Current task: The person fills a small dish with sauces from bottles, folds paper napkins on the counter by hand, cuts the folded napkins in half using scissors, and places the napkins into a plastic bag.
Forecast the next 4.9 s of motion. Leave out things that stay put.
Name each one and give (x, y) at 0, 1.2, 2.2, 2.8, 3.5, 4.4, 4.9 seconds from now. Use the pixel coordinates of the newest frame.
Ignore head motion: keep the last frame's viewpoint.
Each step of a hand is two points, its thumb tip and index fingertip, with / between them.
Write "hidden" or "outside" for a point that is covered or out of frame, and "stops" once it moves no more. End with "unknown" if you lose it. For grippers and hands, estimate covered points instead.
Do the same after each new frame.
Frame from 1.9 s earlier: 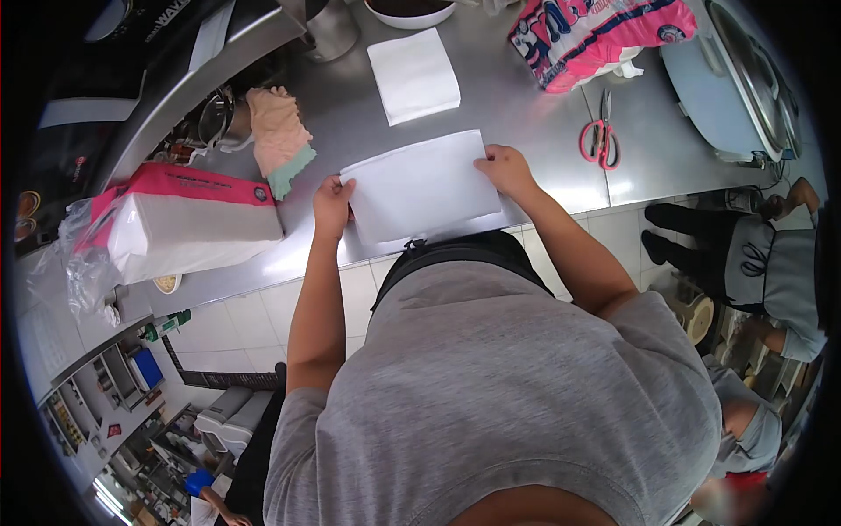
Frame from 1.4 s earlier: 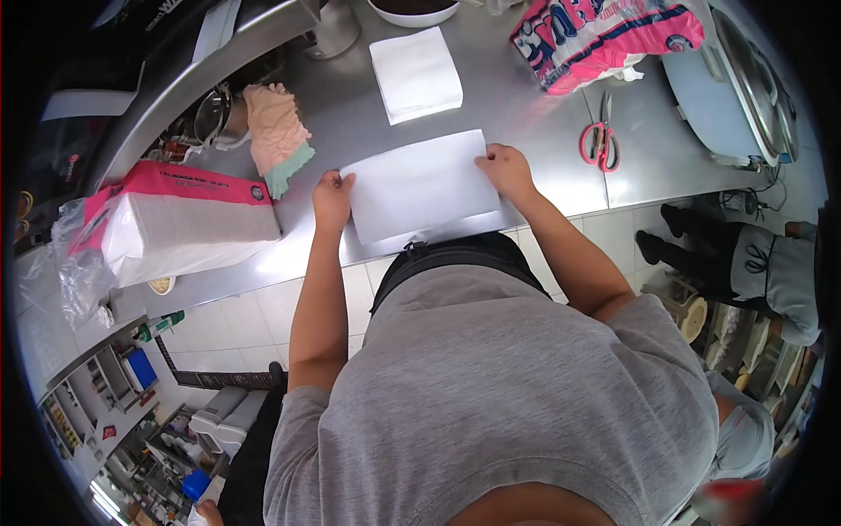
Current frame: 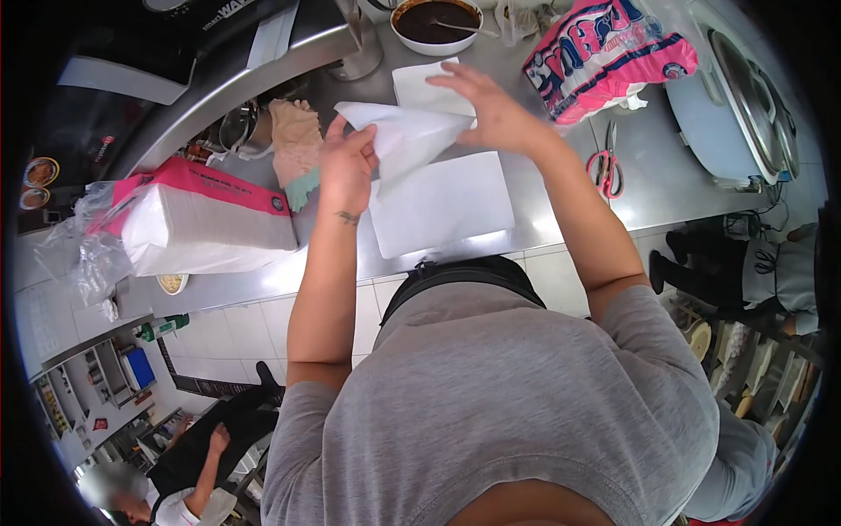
white paper napkin: (401, 138) (423, 165) (440, 200) (442, 201) (433, 202) (443, 209) (443, 209)
left hand: (369, 127)/(358, 111) (410, 158)/(402, 130) (382, 199)/(376, 185) (382, 188)/(369, 177) (385, 188)/(371, 178) (441, 225)/(416, 182) unknown
right hand: (452, 108)/(439, 86) (420, 152)/(420, 154) (490, 181)/(493, 181) (499, 177)/(505, 179) (456, 181)/(448, 153) (465, 196)/(465, 156) (435, 130)/(434, 128)

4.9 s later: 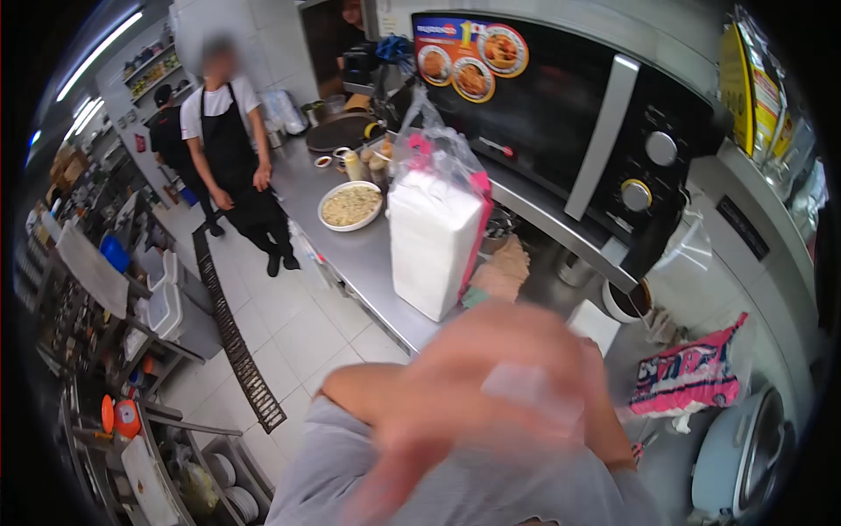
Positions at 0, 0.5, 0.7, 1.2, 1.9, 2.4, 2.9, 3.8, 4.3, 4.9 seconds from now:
white paper napkin: hidden (589, 330) (589, 331) (591, 343) (586, 337) (566, 362) (551, 380) (568, 398) (560, 405) (537, 393)
white paper napkin: hidden hidden hidden hidden hidden (589, 332) (588, 354) stops
left hand: (365, 491)/(550, 407) outside/(592, 523) outside/(615, 474) (586, 362)/(587, 338) (574, 333)/(572, 331) (558, 333)/(555, 320) (554, 372)/(559, 364) (575, 390)/(591, 377) (546, 375)/(545, 370) (521, 359)/(513, 353)
right hand: (577, 352)/(577, 351) (580, 348)/(578, 350) (584, 346)/(581, 346) (610, 329)/(605, 330) (611, 336)/(611, 333) (632, 332)/(633, 329) (572, 370)/(597, 360) (591, 398)/(594, 395) (602, 404)/(601, 403) (577, 415)/(586, 409)

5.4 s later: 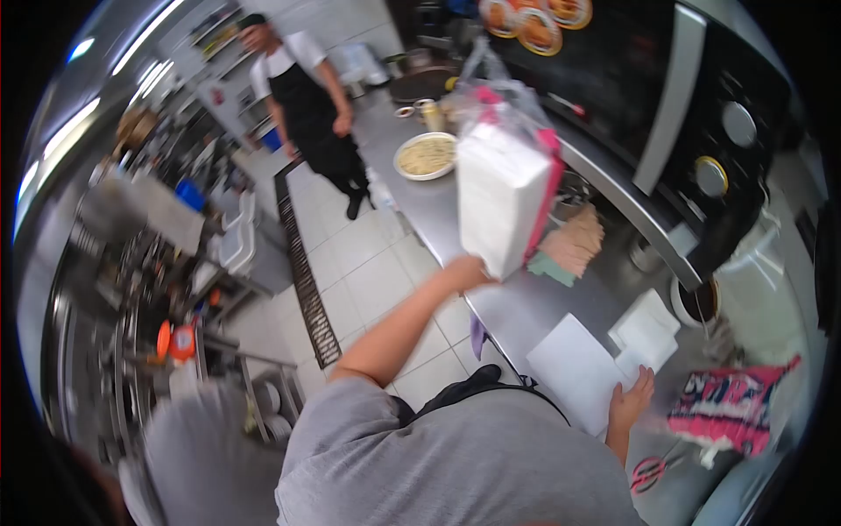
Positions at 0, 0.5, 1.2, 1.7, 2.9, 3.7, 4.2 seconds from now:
white paper napkin: (576, 371) (576, 371) (576, 371) (589, 385) (585, 382) (584, 396) (584, 396)
white paper napkin: (645, 350) (644, 328) (630, 448) (651, 431) (651, 431) (635, 360) (626, 319)
left hand: (499, 283)/(478, 276) (183, 185)/(143, 188) (584, 334)/(592, 325) (582, 370)/(596, 352) (566, 330)/(566, 327) (627, 362)/(629, 356) (620, 324)/(625, 331)
right hand: (622, 383)/(644, 365) (647, 357)/(651, 346) (655, 422)/(653, 412) (633, 391)/(645, 384) (634, 392)/(638, 392) (656, 355)/(672, 341) (624, 353)/(631, 350)

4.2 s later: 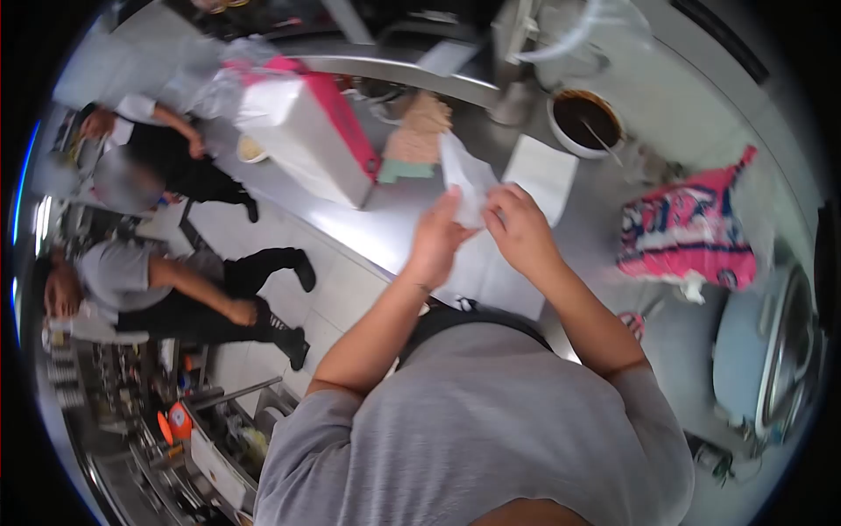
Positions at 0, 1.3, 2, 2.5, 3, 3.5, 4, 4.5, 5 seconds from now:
white paper napkin: (468, 180) (465, 196) (479, 225) (504, 219) (500, 221) (498, 224) (501, 228) (493, 266) (485, 265)
left hand: (455, 189)/(474, 193) (452, 204)/(464, 197) (456, 192)/(455, 193) (473, 213)/(490, 191) (468, 212)/(486, 194) (455, 202)/(486, 197) (488, 206)/(485, 196) (450, 241)/(450, 233) (437, 236)/(434, 231)
right hand: (488, 217)/(495, 210) (474, 246)/(475, 235) (501, 217)/(505, 212) (504, 209)/(500, 208) (496, 221)/(496, 217) (494, 234)/(494, 231) (493, 227)/(492, 226) (544, 242)/(544, 246) (539, 257)/(543, 235)

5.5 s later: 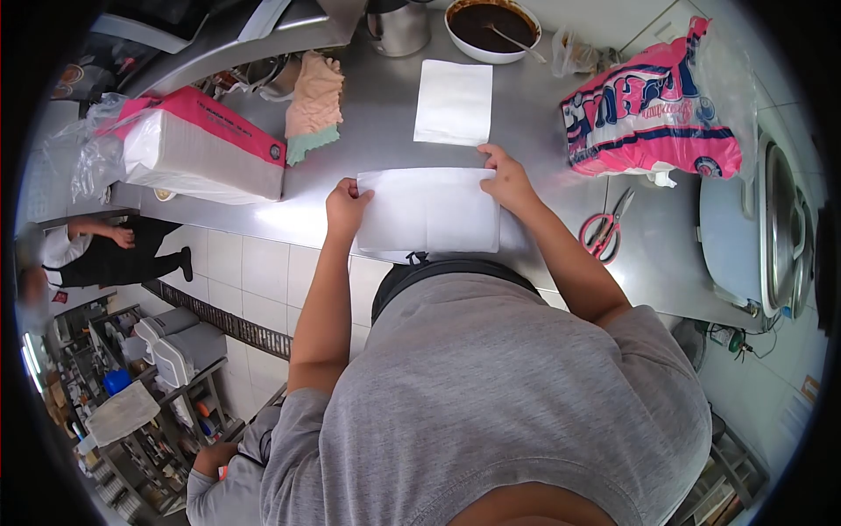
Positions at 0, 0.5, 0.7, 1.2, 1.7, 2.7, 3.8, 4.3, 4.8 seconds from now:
white paper napkin: (453, 101) (451, 99) (453, 98) (453, 102) (452, 102) (356, 159) (406, 193) (421, 212) (431, 197)
left hand: (369, 194)/(356, 185) (454, 219)/(444, 176) (453, 217)/(444, 174) (445, 181)/(431, 150) (440, 155)/(430, 130) (296, 131)/(303, 130) (379, 186)/(358, 139) (352, 191)/(352, 178) (370, 177)/(361, 183)
right hand: (485, 180)/(483, 151) (447, 129)/(445, 121) (447, 130)/(446, 128) (447, 118)/(448, 120) (457, 90)/(453, 90) (433, 125)/(433, 99) (403, 157)/(381, 134) (484, 174)/(483, 170) (493, 175)/(497, 181)

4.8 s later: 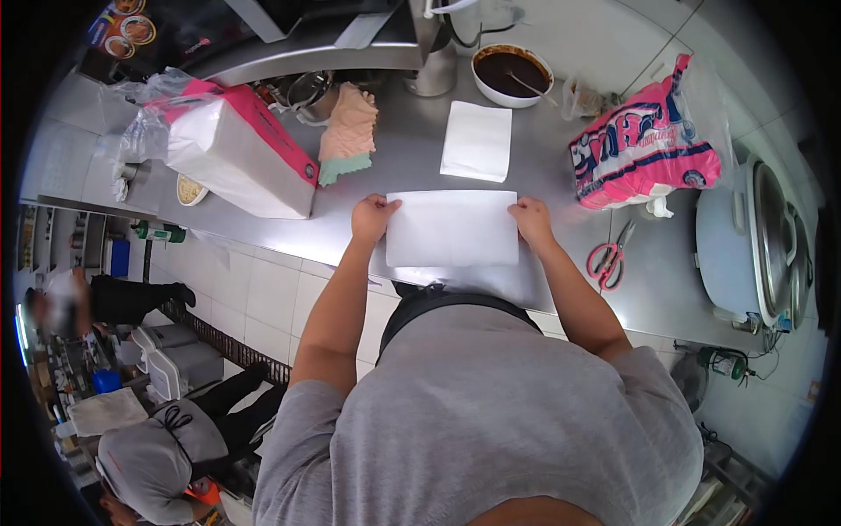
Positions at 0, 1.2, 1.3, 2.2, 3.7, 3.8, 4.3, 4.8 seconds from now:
white paper napkin: (477, 141) (469, 142) (467, 142) (469, 143) (429, 227) (422, 227) (399, 213) (392, 216)
right hand: (510, 207)/(513, 213) (478, 162)/(481, 161) (476, 163)/(479, 161) (487, 147)/(485, 148) (453, 261)/(455, 260) (438, 266)/(440, 262) (471, 211)/(474, 210) (413, 194)/(416, 188)

